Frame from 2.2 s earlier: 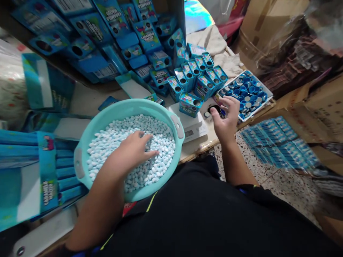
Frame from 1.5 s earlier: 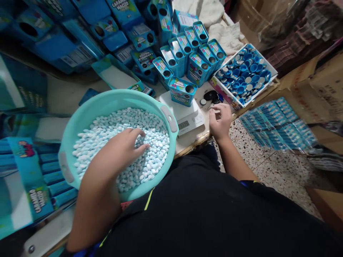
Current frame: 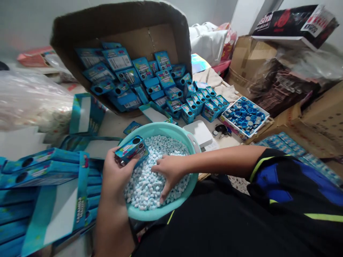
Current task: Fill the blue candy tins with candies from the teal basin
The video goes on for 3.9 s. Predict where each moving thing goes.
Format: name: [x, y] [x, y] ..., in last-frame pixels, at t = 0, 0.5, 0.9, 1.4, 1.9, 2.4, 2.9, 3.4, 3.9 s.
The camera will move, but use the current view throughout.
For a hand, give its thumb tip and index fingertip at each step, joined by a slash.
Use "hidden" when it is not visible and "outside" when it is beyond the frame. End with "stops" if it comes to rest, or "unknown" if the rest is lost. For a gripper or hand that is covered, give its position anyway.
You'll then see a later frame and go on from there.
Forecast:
blue candy tin: [131, 152] [144, 152] [145, 156] [150, 158] [151, 155] [148, 157] [144, 153] [141, 154] [140, 155]
handful of pale blue candies: hidden hidden [152, 139] [158, 135] [152, 148] [148, 153] hidden hidden hidden
left hand: [139, 152]/[125, 147] [148, 158]/[142, 147] [150, 161]/[147, 151] [155, 164]/[152, 151] [153, 162]/[150, 149] [154, 163]/[147, 149] [148, 161]/[141, 148] stops
right hand: [159, 204]/[151, 172] [160, 191]/[155, 184] [139, 154]/[144, 145] [143, 143]/[150, 136] [150, 134]/[153, 138] [141, 149]/[145, 152] [145, 147]/[143, 147] [145, 149]/[129, 145] [142, 159]/[130, 147]

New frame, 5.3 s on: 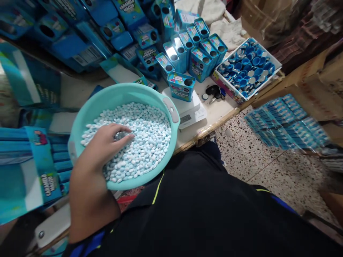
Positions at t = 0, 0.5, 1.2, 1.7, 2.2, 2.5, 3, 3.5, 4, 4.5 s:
handful of pale blue candies: hidden hidden hidden hidden hidden hidden [140, 115] [144, 109] [193, 66] [192, 74]
left hand: [134, 133]/[131, 133] [134, 136]/[135, 131] [137, 136]/[138, 130] [138, 141]/[141, 135] [137, 143]/[138, 140] [132, 139]/[136, 136] [132, 133]/[135, 131] [134, 135]/[135, 134] stops

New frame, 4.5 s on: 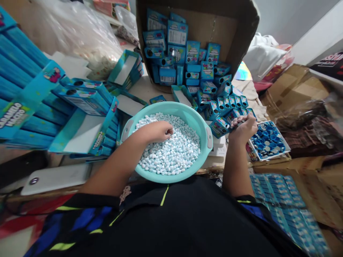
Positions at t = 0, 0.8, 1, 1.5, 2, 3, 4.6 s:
handful of pale blue candies: [238, 121] [233, 122] [233, 123] [231, 123] hidden hidden hidden
right hand: [258, 108]/[244, 120] [242, 115]/[233, 122] [242, 115]/[232, 121] [239, 116]/[232, 121] [239, 117]/[233, 121] [249, 114]/[240, 121] [226, 120]/[224, 117]

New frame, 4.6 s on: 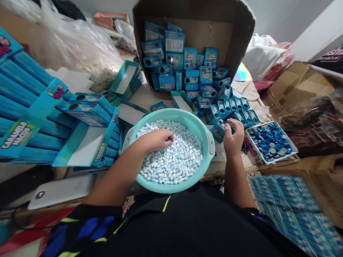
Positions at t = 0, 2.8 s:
right hand: [228, 125]/[226, 122] [250, 162]/[268, 154]

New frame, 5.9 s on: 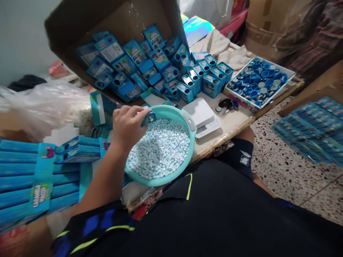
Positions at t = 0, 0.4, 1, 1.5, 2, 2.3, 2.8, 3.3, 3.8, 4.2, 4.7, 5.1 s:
blue candy tin: [147, 118] [196, 92] [196, 105] stops
left hand: [145, 121]/[152, 111] [197, 99]/[195, 84] [185, 111]/[184, 98] [168, 142]/[164, 136] [166, 141]/[166, 142] [176, 115]/[177, 117] [201, 99]/[203, 98] [197, 91]/[196, 85] [172, 139]/[172, 133] [171, 123]/[173, 126] [173, 117]/[173, 119] [196, 97]/[198, 97]

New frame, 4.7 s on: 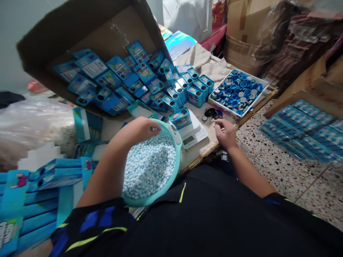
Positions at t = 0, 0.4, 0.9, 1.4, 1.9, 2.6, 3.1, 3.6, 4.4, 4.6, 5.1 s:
left hand: [159, 131]/[160, 133] [179, 113]/[182, 112] [186, 113]/[187, 113] [157, 141]/[155, 137] [158, 151]/[157, 151] [158, 128]/[160, 129] [182, 113]/[183, 114] [174, 111]/[180, 104] [149, 156]/[147, 150] [148, 156]/[147, 151] [150, 159]/[149, 162]
right hand: [216, 125]/[213, 122] [216, 126]/[213, 122] [216, 125]/[212, 122] [217, 125]/[213, 122] [218, 125]/[215, 123] [217, 125]/[214, 123] [217, 125]/[214, 122] [217, 125]/[214, 123] [198, 124]/[192, 114] [179, 123]/[173, 119] [214, 123]/[213, 117]

